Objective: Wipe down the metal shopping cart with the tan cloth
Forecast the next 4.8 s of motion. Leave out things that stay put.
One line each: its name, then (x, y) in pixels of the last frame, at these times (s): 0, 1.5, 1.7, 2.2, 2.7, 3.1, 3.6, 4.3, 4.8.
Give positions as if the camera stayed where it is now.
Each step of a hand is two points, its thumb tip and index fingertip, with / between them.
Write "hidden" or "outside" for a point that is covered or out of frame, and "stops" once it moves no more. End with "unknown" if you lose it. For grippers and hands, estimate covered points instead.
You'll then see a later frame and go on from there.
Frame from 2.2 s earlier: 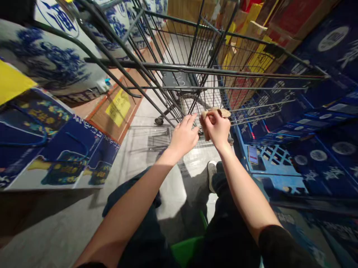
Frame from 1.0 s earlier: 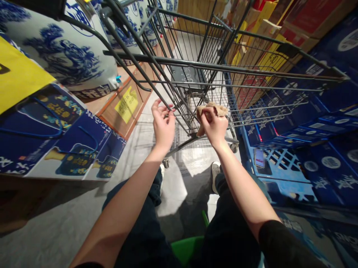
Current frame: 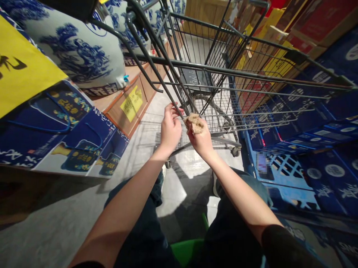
tan cloth: (195, 123) (193, 130) (198, 126) (193, 126) (193, 132) (196, 137) (198, 138) (197, 130) (202, 135)
left hand: (175, 119)/(177, 104) (176, 115)/(176, 102) (176, 114)/(177, 102) stops
right hand: (190, 128)/(185, 121) (191, 140)/(189, 134) (193, 135)/(188, 126) (189, 138)/(185, 128) (189, 142)/(187, 134) (194, 146)/(191, 141) (196, 148)/(193, 143) (193, 138)/(190, 129) (199, 145)/(197, 138)

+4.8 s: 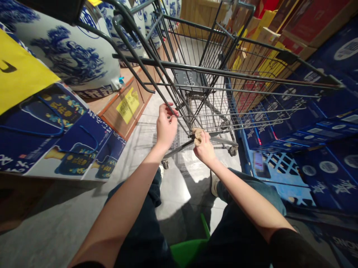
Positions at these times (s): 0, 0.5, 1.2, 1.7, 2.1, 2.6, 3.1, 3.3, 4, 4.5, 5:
tan cloth: (199, 136) (197, 137) (201, 124) (200, 122) (206, 128) (206, 125) (203, 120) (201, 122) (203, 129) (203, 134) (203, 134)
left hand: (174, 115)/(173, 106) (174, 114)/(172, 105) (173, 114)/(171, 105) (174, 113)/(171, 105) (174, 115)/(171, 105) (175, 112)/(170, 105) (175, 113)/(170, 104) (174, 113)/(169, 104) (175, 113)/(170, 104) (183, 122)/(181, 100) (192, 122)/(197, 112)
right hand: (196, 146)/(194, 139) (198, 147)/(195, 142) (197, 137)/(193, 123) (194, 136)/(191, 120) (199, 137)/(197, 124) (201, 130)/(197, 121) (200, 126)/(194, 122) (197, 129)/(191, 125) (202, 134)/(198, 125) (198, 141)/(195, 130) (197, 141)/(195, 131)

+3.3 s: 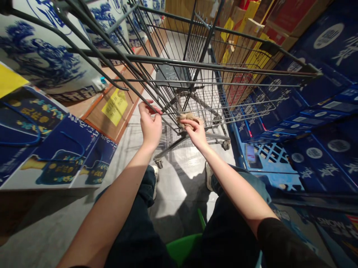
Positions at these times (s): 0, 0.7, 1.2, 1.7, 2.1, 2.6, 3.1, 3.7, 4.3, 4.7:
tan cloth: (189, 119) (192, 126) (193, 131) (193, 130) (193, 130) (193, 132) (189, 131) (190, 117) (186, 125) (186, 127)
left hand: (159, 111)/(153, 102) (160, 111)/(153, 102) (167, 120)/(161, 97) (178, 119)/(182, 109) (178, 118)/(183, 112) (177, 114)/(179, 114) (174, 118)/(176, 116) stops
right hand: (185, 126)/(179, 123) (192, 131)/(187, 122) (188, 138)/(185, 127) (187, 138)/(184, 129) (187, 137)/(184, 126) (190, 139)/(185, 130) (185, 137)/(181, 129) (182, 128)/(179, 113) (180, 138)/(178, 127) (181, 138)/(180, 123)

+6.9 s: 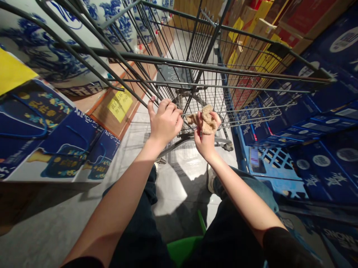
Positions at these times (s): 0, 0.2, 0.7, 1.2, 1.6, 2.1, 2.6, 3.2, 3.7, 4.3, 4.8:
tan cloth: (206, 121) (206, 121) (194, 126) (195, 125) (195, 124) (198, 122) (198, 123) (200, 121) (202, 120) (202, 123) (201, 123)
left hand: (179, 117)/(183, 114) (180, 117)/(183, 114) (178, 116)/(182, 114) (179, 116)/(182, 114) (180, 118)/(184, 115) (185, 121)/(193, 112) (186, 123)/(195, 112) (186, 123)/(192, 112) stops
right hand: (197, 128)/(196, 113) (195, 125)/(192, 118) (185, 140)/(182, 127) (188, 136)/(185, 123) (191, 134)/(186, 124) (190, 131)/(186, 123) (193, 131)/(189, 126) (195, 132)/(193, 121) (196, 130)/(195, 118) (195, 132)/(194, 123) (194, 132)/(193, 124)

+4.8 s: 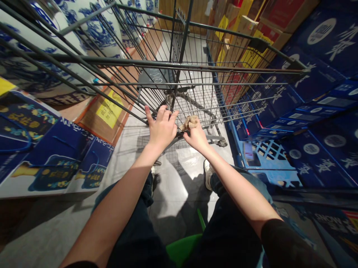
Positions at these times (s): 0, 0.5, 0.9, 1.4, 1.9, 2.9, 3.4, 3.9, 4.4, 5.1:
tan cloth: (191, 123) (190, 124) (187, 122) (186, 122) (186, 120) (191, 124) (200, 115) (200, 123) stops
right hand: (185, 132)/(184, 124) (181, 137)/(182, 125) (182, 136)/(180, 121) (180, 136)/(179, 122) (182, 133)/(180, 121) (190, 129)/(189, 127) (194, 132)/(192, 117) (196, 136)/(195, 127) (195, 133)/(194, 122) (196, 133)/(193, 123)

